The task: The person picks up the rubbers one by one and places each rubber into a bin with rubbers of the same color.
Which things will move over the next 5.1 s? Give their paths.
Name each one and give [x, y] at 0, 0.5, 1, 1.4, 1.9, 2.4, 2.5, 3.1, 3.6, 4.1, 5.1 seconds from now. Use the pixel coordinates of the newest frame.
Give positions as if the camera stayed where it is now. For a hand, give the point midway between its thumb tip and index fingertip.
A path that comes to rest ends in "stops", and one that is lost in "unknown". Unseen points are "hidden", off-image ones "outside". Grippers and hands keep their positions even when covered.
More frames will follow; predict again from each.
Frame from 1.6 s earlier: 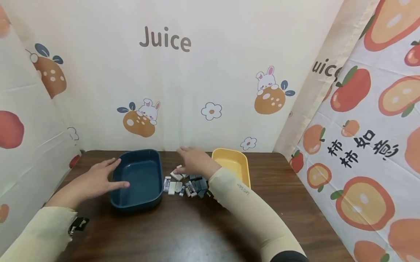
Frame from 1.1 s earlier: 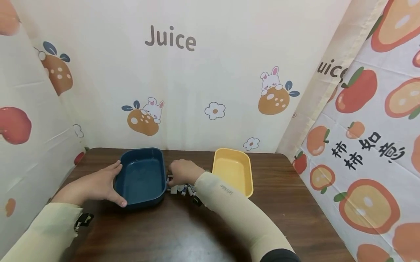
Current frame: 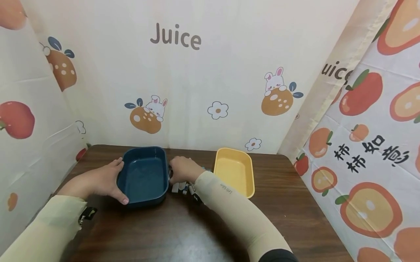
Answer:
white eraser with printed sleeve: hidden [168, 156] [142, 153] [134, 162] [132, 166] [130, 170] stops
right hand: [170, 180] [167, 162] [140, 156] [132, 166] [128, 174] [128, 173] [132, 167] [166, 148] [186, 166] [185, 173] [186, 173]

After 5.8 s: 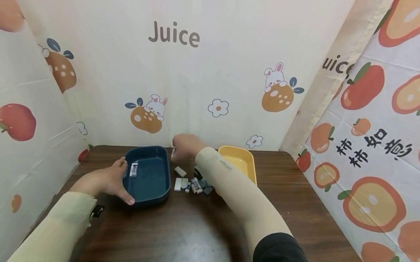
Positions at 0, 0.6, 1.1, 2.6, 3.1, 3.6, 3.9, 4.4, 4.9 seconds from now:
white eraser with printed sleeve: [174, 153] [144, 156] hidden hidden [144, 169] stops
right hand: [175, 157] [142, 161] [138, 168] [136, 173] [137, 169] [154, 146] [177, 152] [181, 171] [178, 173]

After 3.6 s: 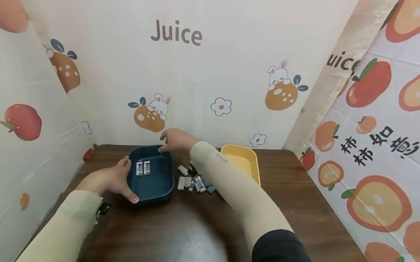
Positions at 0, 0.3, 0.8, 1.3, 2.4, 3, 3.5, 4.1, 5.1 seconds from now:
plain white rectangular eraser: [183, 170] [183, 170] [183, 170] [183, 170] [164, 152] [155, 165] [153, 168] stops
right hand: [158, 145] [180, 150] [184, 169] [182, 171] [161, 155] [153, 168] [151, 171] [152, 171] [180, 158]

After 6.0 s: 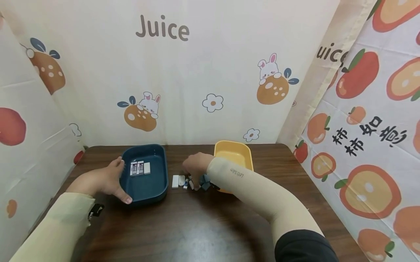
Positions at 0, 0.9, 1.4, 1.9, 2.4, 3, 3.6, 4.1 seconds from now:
white eraser with printed sleeve: [193, 182] [190, 175] [168, 154] [152, 162] [151, 166] stops
right hand: [192, 186] [192, 178] [165, 158] [151, 166] [150, 170] [151, 169] [160, 151] [174, 160]

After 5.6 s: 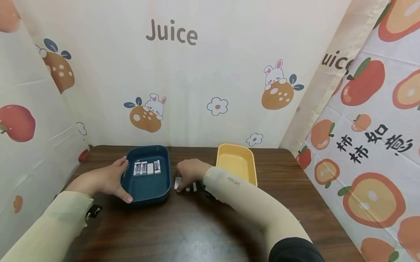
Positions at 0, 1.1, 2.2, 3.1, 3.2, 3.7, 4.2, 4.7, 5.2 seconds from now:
plain white rectangular eraser: [177, 183] [171, 154] [137, 180] [136, 182] stops
right hand: [177, 187] [170, 158] [137, 182] [131, 185] [131, 185] [146, 170] [164, 157] [184, 179] [185, 186]

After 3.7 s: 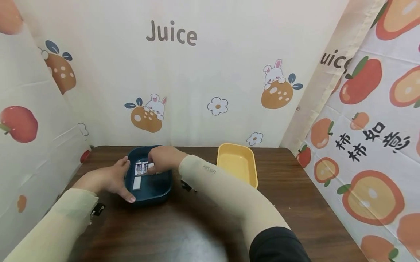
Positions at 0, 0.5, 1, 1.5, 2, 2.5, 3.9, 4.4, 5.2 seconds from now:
worn rounded white eraser: [186, 182] [186, 182] [186, 182] [185, 181] [181, 168] [161, 160] [144, 182] stops
right hand: [147, 170] [165, 157] [185, 178] [186, 185] [182, 170] [159, 162] [142, 184] [143, 175] [180, 171]

